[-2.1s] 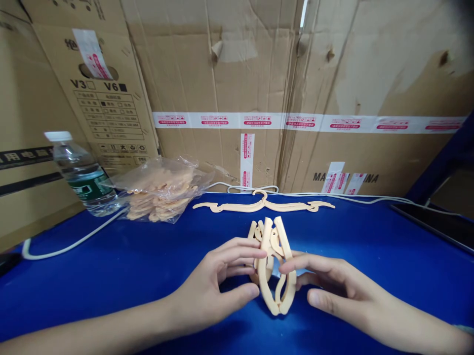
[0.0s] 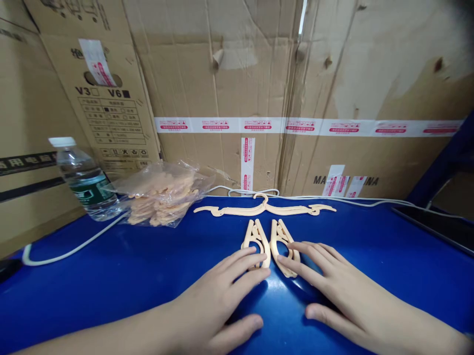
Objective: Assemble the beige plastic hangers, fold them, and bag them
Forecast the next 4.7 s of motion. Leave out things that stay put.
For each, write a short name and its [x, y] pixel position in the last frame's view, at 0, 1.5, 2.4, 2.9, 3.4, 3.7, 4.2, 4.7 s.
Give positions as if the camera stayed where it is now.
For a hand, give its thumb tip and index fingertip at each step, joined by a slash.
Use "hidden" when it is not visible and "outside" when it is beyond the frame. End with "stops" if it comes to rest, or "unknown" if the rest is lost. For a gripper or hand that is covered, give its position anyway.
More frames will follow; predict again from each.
beige plastic folding hanger: [264, 207] [264, 207] [264, 207] [264, 207] [267, 209] [280, 199] [276, 215] [269, 229]
left hand: [256, 323]/[275, 275] [236, 260]/[249, 250] [236, 262]/[251, 250] [234, 263]/[249, 251] [234, 263]/[247, 254] [232, 260]/[245, 248] [235, 244]/[221, 214] [238, 247]/[242, 234]
right hand: [304, 312]/[278, 256] [306, 273]/[289, 241] [315, 241]/[301, 230] [305, 215]/[295, 210] [303, 215]/[303, 220] [320, 214]/[324, 216] [328, 233]/[321, 231] [331, 240]/[315, 238]

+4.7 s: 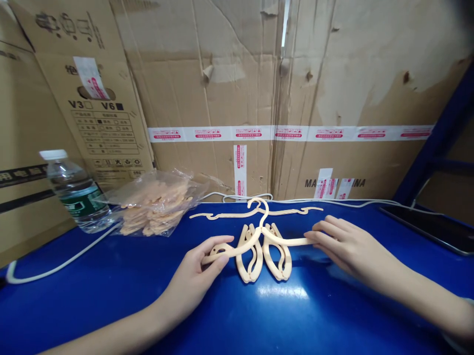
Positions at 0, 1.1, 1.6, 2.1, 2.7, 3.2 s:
beige plastic folding hanger: [260, 234] [264, 267] [257, 288] [262, 274] [268, 284] [307, 254]
left hand: [230, 253]/[235, 240] [234, 257]/[227, 236] [244, 269]/[235, 249] [249, 289]/[257, 267] [249, 316]/[258, 255] [242, 298]/[251, 251]
right hand: [319, 241]/[306, 241] [308, 237]/[299, 225] [293, 303]/[272, 281] [295, 289]/[270, 267] [299, 300]/[272, 268] [311, 266]/[298, 243]

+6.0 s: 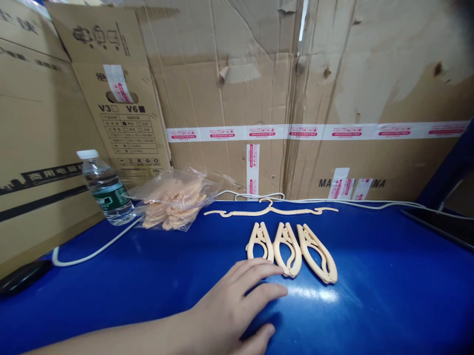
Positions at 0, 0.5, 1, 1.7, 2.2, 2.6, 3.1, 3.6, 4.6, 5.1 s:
beige plastic folding hanger: [270, 209] [270, 209] [270, 209] [277, 211] [296, 199] [298, 203] [285, 227] [281, 231] [285, 255] [290, 265]
left hand: [263, 326]/[292, 296] [263, 326]/[292, 297] [261, 316]/[290, 293] [256, 294]/[273, 275] [245, 257]/[250, 244] [241, 241]/[230, 221] [251, 253]/[253, 236] [248, 246]/[249, 247] [250, 245]/[247, 242] [254, 251]/[252, 256]

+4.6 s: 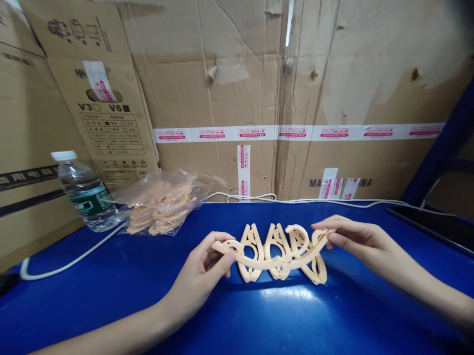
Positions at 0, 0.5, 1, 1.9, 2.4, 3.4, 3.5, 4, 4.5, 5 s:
beige plastic folding hanger: [250, 252] [250, 252] [250, 252] [250, 252] [250, 252] [250, 252] [250, 252] [251, 249] [240, 215] [240, 216]
beige plastic folding hanger: [278, 250] [278, 250] [278, 250] [278, 250] [278, 250] [278, 250] [278, 250] [280, 250] [260, 213] [259, 214]
beige plastic folding hanger: [311, 259] [311, 259] [311, 259] [311, 259] [311, 259] [311, 259] [311, 259] [316, 249] [281, 212] [280, 215]
beige plastic folding hanger: [274, 258] [278, 269] [272, 265] [275, 265] [284, 278] [341, 254] [342, 255] [344, 248] [301, 213] [303, 217]
left hand: [237, 249]/[236, 246] [242, 255]/[240, 260] [248, 273]/[253, 253] [256, 293]/[263, 244] [249, 317]/[256, 247] [247, 306]/[256, 246] [249, 299]/[256, 245] [285, 335]/[292, 272] [272, 258]/[268, 224] [237, 234]/[253, 215]
right hand: [323, 236]/[312, 230] [309, 266]/[309, 264] [309, 289]/[286, 261] [315, 313]/[291, 262] [321, 301]/[292, 269] [360, 272]/[334, 252] [357, 269]/[332, 249] [322, 320]/[293, 260] [281, 252]/[270, 222] [286, 265]/[267, 235]

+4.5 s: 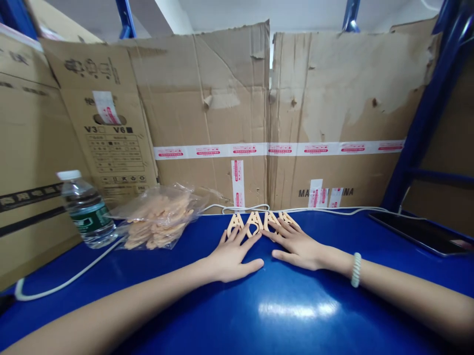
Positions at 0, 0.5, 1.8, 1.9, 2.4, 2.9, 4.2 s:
beige plastic folding hanger: [289, 222] [289, 226] [289, 226] [289, 226] [289, 226] [289, 226] [317, 243]
clear plastic bag: [164, 201] [164, 201] [269, 285] [269, 283] [263, 293] [262, 285] [264, 288]
left hand: [265, 266]/[262, 234] [232, 244]/[245, 225] [237, 307]/[250, 325] [236, 309]/[253, 322] outside/[278, 329] [265, 331]/[287, 292] [257, 342]/[281, 313]
right hand: [273, 260]/[264, 232] [277, 272]/[260, 244] [304, 232]/[294, 225] [294, 252]/[280, 236] outside/[260, 276] outside/[258, 280] [335, 242]/[319, 240]

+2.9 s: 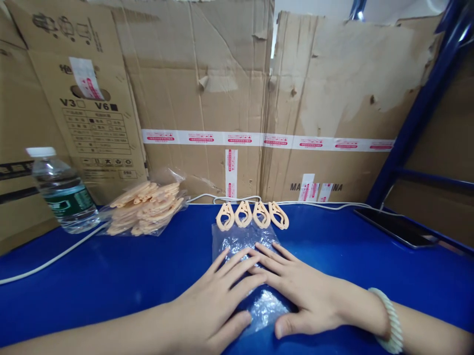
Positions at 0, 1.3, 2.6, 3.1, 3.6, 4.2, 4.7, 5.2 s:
beige plastic folding hanger: [278, 215] [303, 234] [270, 263] [285, 280] [307, 273] [314, 256] [299, 273] [260, 265]
clear plastic bag: [248, 271] [249, 273] [249, 273] [249, 273] [278, 273] [304, 288] [297, 331] [254, 322]
left hand: [248, 314]/[272, 278] [240, 324]/[265, 298] [240, 326]/[270, 287] [259, 276]/[275, 252] [287, 237]/[291, 231] [272, 238]/[297, 232] [248, 260]/[285, 248] [216, 257]/[258, 249]
right hand: [276, 345]/[244, 267] [321, 233]/[306, 231] [274, 302]/[270, 290] [296, 332]/[297, 334] [310, 305]/[308, 309] [330, 273]/[318, 247] [324, 300]/[301, 253] [278, 288]/[269, 262]

